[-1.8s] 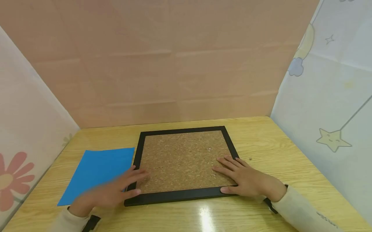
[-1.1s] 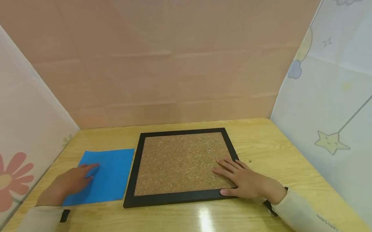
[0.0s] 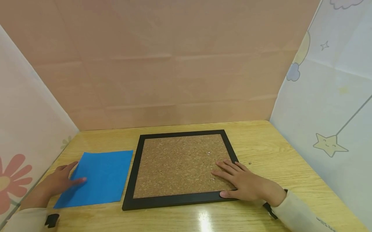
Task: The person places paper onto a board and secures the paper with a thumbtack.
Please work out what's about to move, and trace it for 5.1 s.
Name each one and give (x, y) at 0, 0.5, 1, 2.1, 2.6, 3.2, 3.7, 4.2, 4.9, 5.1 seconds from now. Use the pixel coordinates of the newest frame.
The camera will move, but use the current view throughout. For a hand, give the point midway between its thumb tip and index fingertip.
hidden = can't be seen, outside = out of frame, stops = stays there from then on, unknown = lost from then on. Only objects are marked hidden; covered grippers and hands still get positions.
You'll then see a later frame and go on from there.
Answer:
blue paper sheet: (100, 178) (99, 179) (99, 178) hidden hidden (95, 163) (103, 160) (121, 159) (146, 159) (150, 160)

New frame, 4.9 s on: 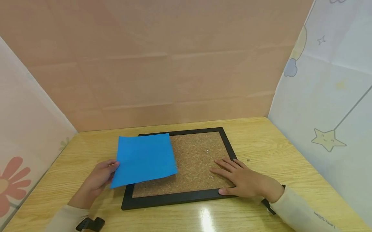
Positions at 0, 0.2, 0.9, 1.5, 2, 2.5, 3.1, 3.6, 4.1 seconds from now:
blue paper sheet: (144, 159) (149, 159) (172, 161) (183, 163) (184, 162) stops
left hand: (118, 164) (124, 164) (147, 166) (158, 169) (156, 168) (164, 182) (163, 179) (164, 182) (159, 180)

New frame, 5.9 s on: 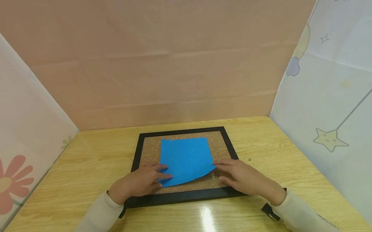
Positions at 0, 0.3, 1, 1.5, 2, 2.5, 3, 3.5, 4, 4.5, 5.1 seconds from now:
right hand: (219, 175) (221, 180) (217, 185) (217, 185) unknown

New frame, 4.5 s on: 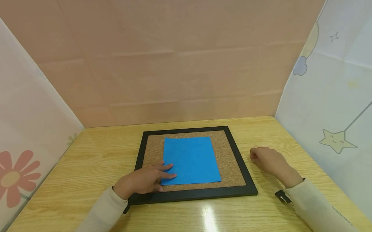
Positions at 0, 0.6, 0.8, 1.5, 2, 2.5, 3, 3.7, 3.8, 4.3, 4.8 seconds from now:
small metal thumbtack: (254, 160) (254, 160) (254, 160) (254, 160) (252, 164) (250, 163) (250, 163) (250, 162) (250, 161) (253, 152) (253, 153)
right hand: (257, 163) (257, 161) (257, 162) (258, 163) (257, 166) (256, 165) (257, 164) (256, 164) (256, 162) (260, 155) (260, 154)

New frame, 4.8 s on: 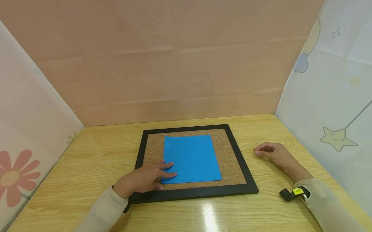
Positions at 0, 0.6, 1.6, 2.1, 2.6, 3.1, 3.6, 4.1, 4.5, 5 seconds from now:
small metal thumbtack: (254, 151) (255, 149) (256, 148) (255, 147) (255, 147) (255, 148) (219, 146) (204, 153) (202, 148) (199, 140)
right hand: (260, 153) (261, 150) (261, 149) (261, 149) (260, 149) (259, 149) (224, 146) (208, 155) (206, 151) (203, 143)

